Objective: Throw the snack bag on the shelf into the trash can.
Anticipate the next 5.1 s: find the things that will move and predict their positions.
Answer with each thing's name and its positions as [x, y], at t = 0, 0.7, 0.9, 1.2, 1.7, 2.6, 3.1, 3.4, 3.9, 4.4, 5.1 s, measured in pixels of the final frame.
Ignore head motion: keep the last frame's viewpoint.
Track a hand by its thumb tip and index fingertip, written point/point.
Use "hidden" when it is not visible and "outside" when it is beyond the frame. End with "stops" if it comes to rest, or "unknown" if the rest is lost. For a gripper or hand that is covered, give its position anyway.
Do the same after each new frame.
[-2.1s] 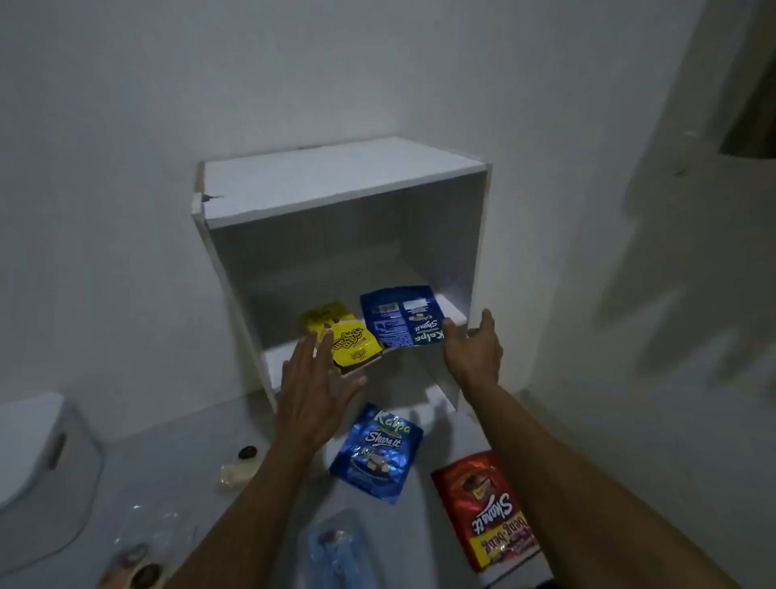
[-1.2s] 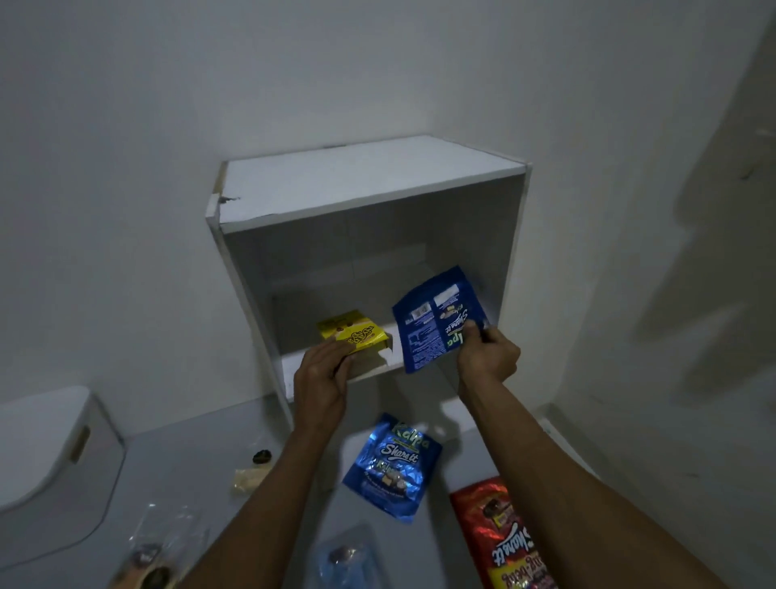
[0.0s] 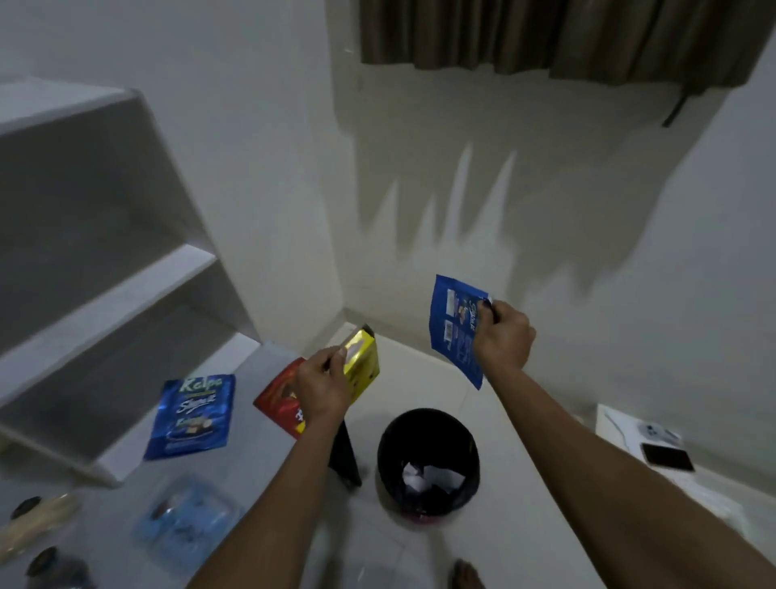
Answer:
yellow snack packet: [360, 362] [400, 448] [408, 457] [419, 459] stops
blue Kalpa snack bag: [458, 327] [460, 442] [458, 456] [439, 485] stops
blue Kalpa snack bag: [192, 415] [192, 415] [192, 415] [192, 415] [192, 415] [192, 415] [209, 427] [216, 435] [225, 433] [216, 409] [348, 384]
red Beng-Beng snack bag: [285, 398] [285, 398] [285, 398] [285, 398] [285, 398] [285, 398] [310, 411] [315, 412] [328, 414] [326, 379] [447, 387]
left hand: [339, 351]/[344, 356] [402, 404]/[405, 411] [408, 410]/[411, 417] [416, 407]/[406, 408] [375, 347]/[363, 353] [189, 413]/[183, 423] [184, 401]/[152, 405] [187, 405]/[160, 411] [177, 401]/[166, 406] [173, 381]/[171, 390] [333, 359]/[331, 368]
right hand: [489, 302]/[478, 315] [478, 389]/[475, 401] [471, 402]/[467, 413] [456, 401]/[463, 407] [420, 337]/[424, 336] [284, 361]/[299, 349] [280, 374]/[303, 359] [280, 372]/[296, 357] [295, 358]/[303, 357] [291, 327]/[299, 332] [446, 333]/[448, 341]

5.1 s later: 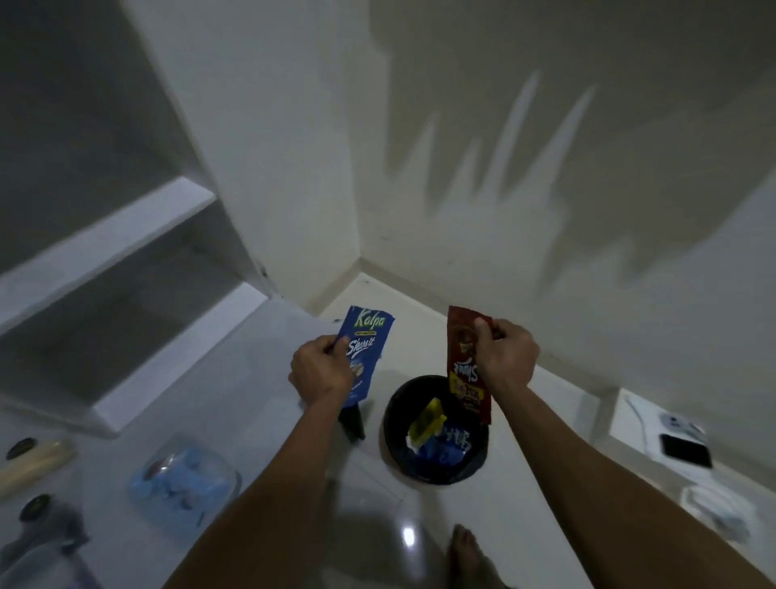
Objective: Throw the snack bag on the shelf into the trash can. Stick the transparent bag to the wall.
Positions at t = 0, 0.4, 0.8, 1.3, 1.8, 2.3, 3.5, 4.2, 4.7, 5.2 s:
blue Kalpa snack bag: [360, 351] [403, 385] [417, 408] [414, 448] [414, 448] hidden hidden hidden hidden hidden
red Beng-Beng snack bag: [468, 364] [479, 404] [458, 428] [434, 439] [434, 439] [434, 439] hidden hidden hidden hidden
clear bag of dark snacks: [42, 520] [42, 520] [42, 520] [42, 520] [42, 520] [42, 520] [42, 520] outside outside outside
left hand: [345, 335]/[343, 345] [420, 362]/[416, 369] [434, 376]/[425, 383] [436, 358]/[422, 373] [328, 381]/[310, 379] outside outside outside outside outside
right hand: [484, 318]/[484, 326] [513, 347]/[509, 353] [485, 366]/[489, 369] [482, 353]/[489, 349] [396, 330]/[403, 324] outside [29, 472]/[44, 422] outside outside outside

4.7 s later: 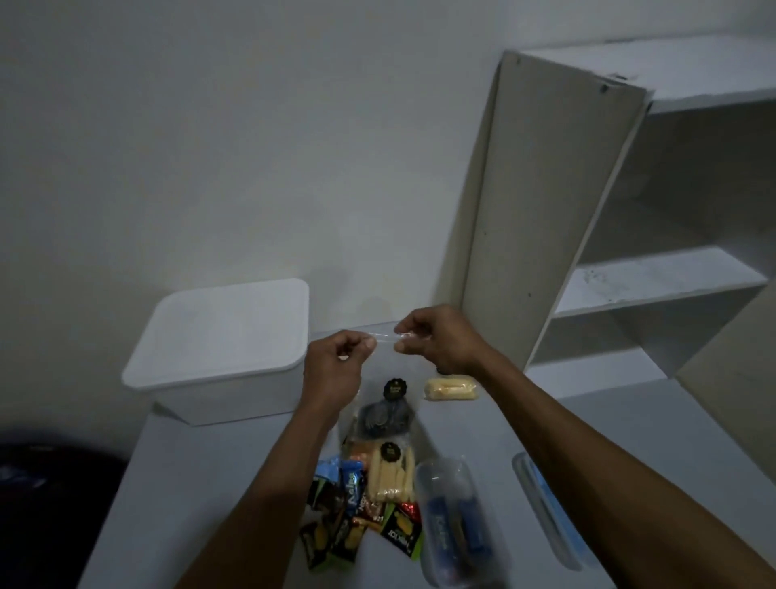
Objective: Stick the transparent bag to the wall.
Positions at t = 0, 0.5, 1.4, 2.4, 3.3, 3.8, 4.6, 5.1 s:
clear bag of dark snacks: [388, 389] [372, 341] [363, 337] [361, 334] [364, 331] [360, 345] [361, 351] [360, 359]
left hand: [371, 341]/[374, 342] [348, 312]/[350, 312] [340, 292]/[342, 295] [328, 291]/[328, 293] [339, 288]/[340, 291] [342, 299]/[347, 304] [345, 305]/[351, 314] [347, 311]/[348, 323]
right hand: [396, 346]/[397, 333] [358, 308]/[362, 309] [361, 296]/[368, 294] [387, 292]/[395, 291] [380, 290]/[387, 294] [363, 289]/[370, 301] [366, 307]/[369, 320] [360, 322]/[365, 334]

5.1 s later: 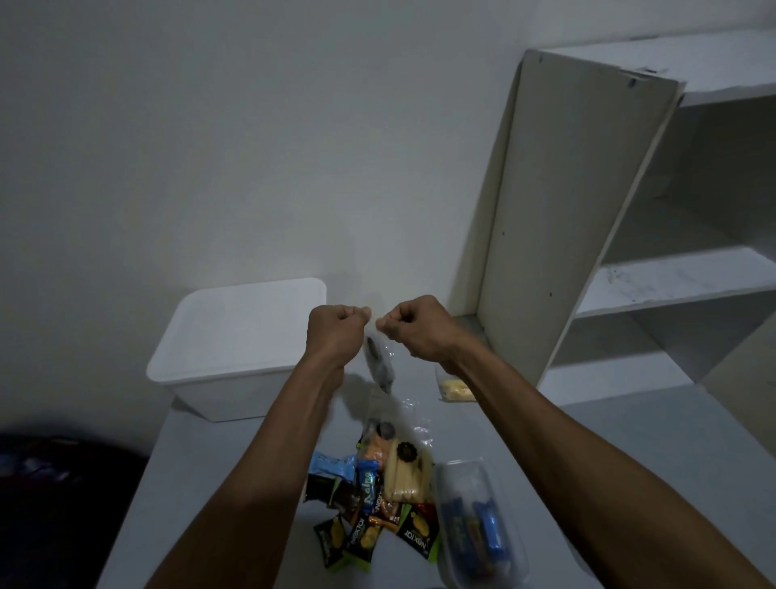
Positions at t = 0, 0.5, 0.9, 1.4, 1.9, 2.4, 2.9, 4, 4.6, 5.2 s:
clear bag of dark snacks: [380, 356] [380, 365] [375, 373] [383, 392] [400, 362] [390, 295] [382, 296] stops
clear bag of yellow sticks: [453, 384] [453, 384] [453, 384] [453, 384] [453, 384] [453, 384] [453, 384] [457, 367] [434, 332] [412, 339]
left hand: [367, 307]/[369, 319] [369, 324]/[371, 329] [369, 337]/[374, 344] [358, 341]/[362, 343] [379, 334]/[381, 334] [367, 291]/[367, 292] [356, 289]/[355, 291] [449, 358]/[434, 359] [421, 330]/[418, 337] [384, 305]/[386, 307]
right hand: [380, 318]/[385, 331] [380, 326]/[383, 341] [385, 332]/[385, 351] [402, 342]/[408, 355] [433, 337]/[433, 340] [407, 287]/[409, 292] [392, 280]/[397, 283] [468, 363]/[475, 351] [451, 317]/[455, 320] [441, 286]/[440, 290]

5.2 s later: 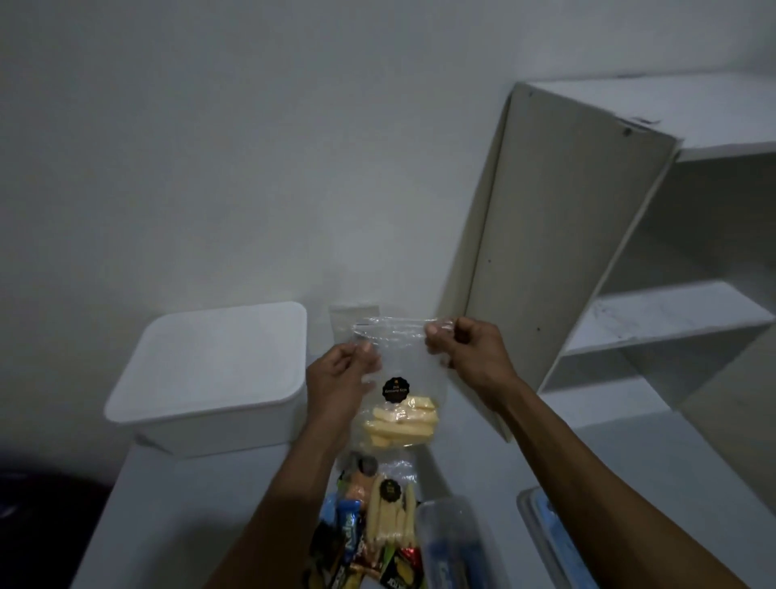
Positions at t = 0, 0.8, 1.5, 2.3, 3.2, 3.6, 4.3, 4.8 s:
clear bag of yellow sticks: [399, 385] [460, 392] [447, 367] [436, 368] [421, 368] [417, 374] [417, 378] [419, 393]
left hand: [369, 346]/[372, 347] [434, 327]/[439, 329] [425, 309]/[431, 310] [413, 309]/[419, 311] [384, 312]/[389, 316] [370, 311]/[373, 317] [388, 325]/[393, 326] [400, 323]/[403, 322]
right hand: [430, 326]/[428, 329] [444, 325]/[449, 329] [437, 308]/[442, 312] [448, 309]/[457, 315] [456, 305]/[464, 315] [454, 305]/[461, 315] [422, 310]/[426, 332] [426, 318]/[423, 340]

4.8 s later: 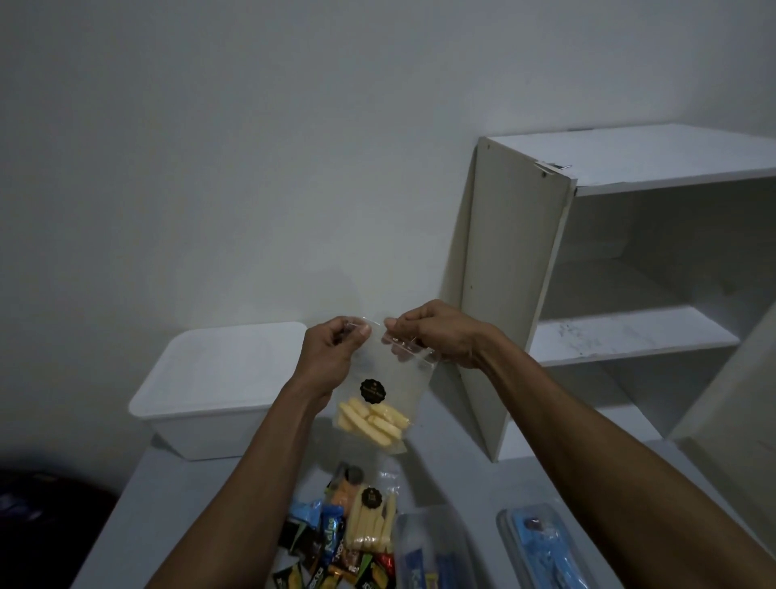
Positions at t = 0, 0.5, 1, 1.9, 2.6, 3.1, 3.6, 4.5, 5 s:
clear bag of yellow sticks: [380, 386] [385, 382] [390, 367] [375, 366] [360, 363] [349, 381] [377, 388] [408, 338] [404, 339]
left hand: [367, 328]/[370, 326] [379, 330]/[376, 325] [375, 321]/[378, 331] [367, 327]/[367, 340] [351, 336]/[356, 352] [328, 338]/[333, 337] [345, 353]/[346, 351] [384, 320]/[383, 321] [384, 324]/[378, 326]
right hand: [385, 322]/[386, 342] [389, 346]/[399, 350] [380, 338]/[389, 343] [378, 326]/[379, 339] [376, 350]/[376, 368] [381, 341]/[383, 352] [411, 347]/[411, 349] [433, 317]/[431, 319] [427, 324]/[429, 323]

